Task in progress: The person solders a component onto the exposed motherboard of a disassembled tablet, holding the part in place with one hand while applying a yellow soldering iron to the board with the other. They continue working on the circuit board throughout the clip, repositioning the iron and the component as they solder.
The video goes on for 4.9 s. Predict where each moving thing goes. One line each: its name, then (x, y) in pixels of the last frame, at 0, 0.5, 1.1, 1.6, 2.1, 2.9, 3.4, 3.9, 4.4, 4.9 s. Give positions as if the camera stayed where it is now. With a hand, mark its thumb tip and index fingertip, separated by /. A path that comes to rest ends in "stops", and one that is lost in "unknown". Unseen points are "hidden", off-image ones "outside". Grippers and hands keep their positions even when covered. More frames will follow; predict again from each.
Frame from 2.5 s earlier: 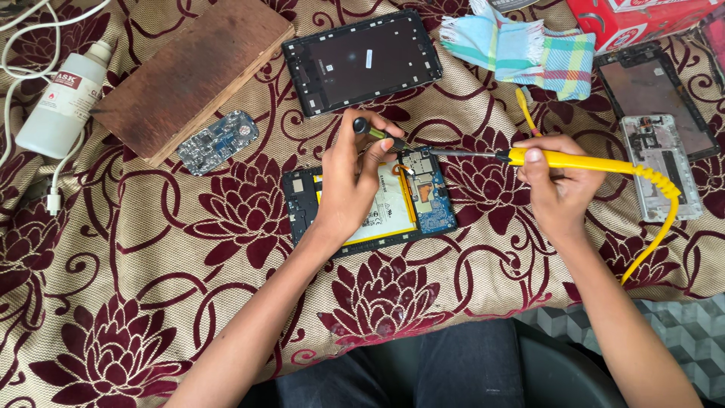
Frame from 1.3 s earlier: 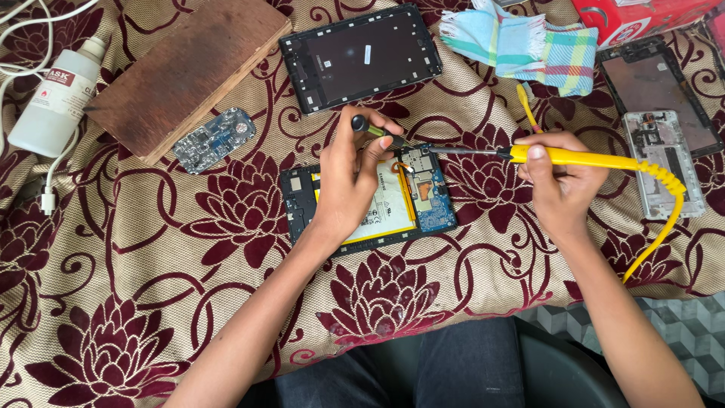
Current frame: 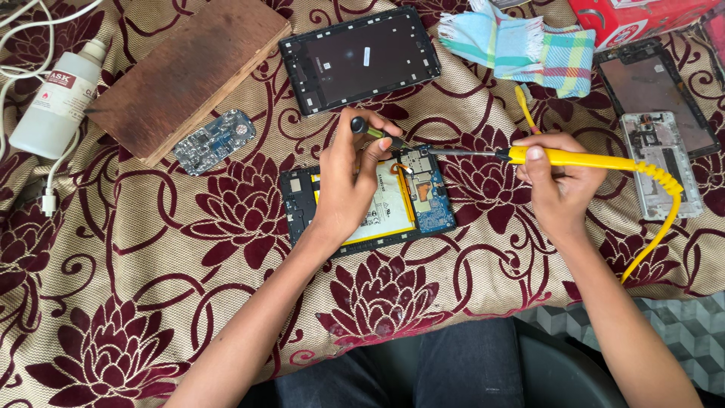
right hand: (532, 146)/(523, 144) (533, 145)/(523, 143) (532, 146)/(522, 144) (530, 146)/(521, 144) (529, 147)/(519, 145) (521, 151)/(512, 146) stops

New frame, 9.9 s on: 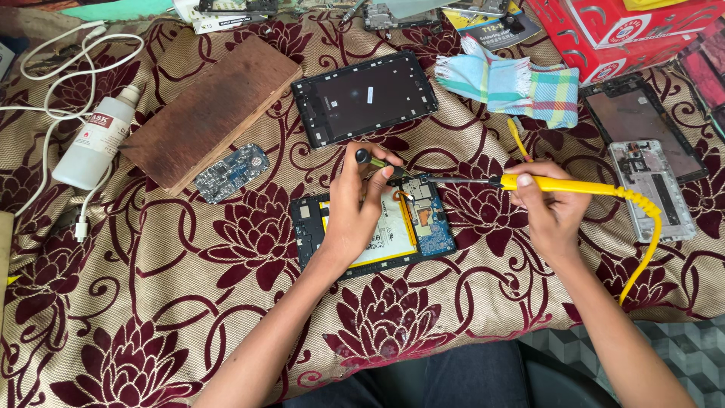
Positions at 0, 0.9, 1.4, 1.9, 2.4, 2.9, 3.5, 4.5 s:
yellow soldering iron: (543, 185) (542, 184) (542, 183) (543, 181) (540, 146) (536, 144) stops
right hand: (520, 175)/(510, 170) (519, 174)/(510, 170) (520, 175)/(511, 171) (520, 168)/(510, 166) (517, 124)/(502, 133) (514, 124)/(499, 136) (511, 117)/(496, 132) (509, 116)/(495, 134)

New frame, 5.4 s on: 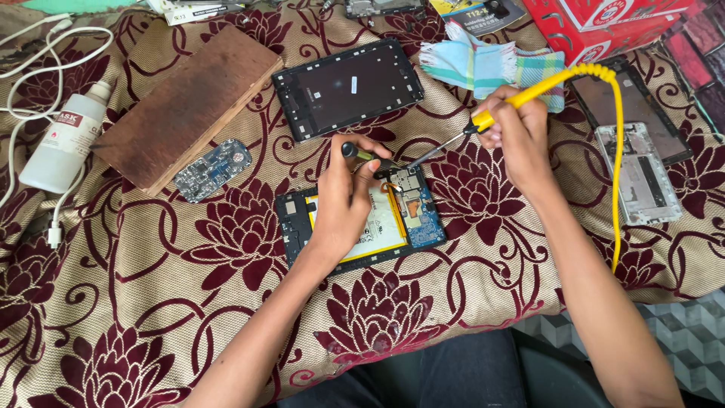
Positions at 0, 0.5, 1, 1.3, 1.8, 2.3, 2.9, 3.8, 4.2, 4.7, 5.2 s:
yellow soldering iron: (507, 105) (514, 109) (514, 109) (515, 111) (520, 122) stops
small green and black screwdriver: (365, 155) (365, 154) (368, 155) (368, 155) (365, 157) (357, 159) (359, 157) (373, 154) (381, 158) stops
left hand: (371, 161)/(370, 147) (374, 160)/(370, 147) (377, 161)/(373, 148) (379, 161)/(372, 149) (379, 166)/(370, 150) (368, 165)/(344, 123) (365, 163)/(342, 138) (368, 166)/(354, 132) (379, 170)/(363, 142) (383, 168)/(366, 142) (386, 170)/(368, 146)
right hand: (485, 88)/(474, 106) (491, 87)/(478, 107) (491, 89)/(481, 108) (493, 91)/(482, 111) (499, 102)/(488, 116) (499, 105)/(489, 119) (497, 106)/(489, 121) (496, 106)/(486, 120) (495, 104)/(486, 120) stops

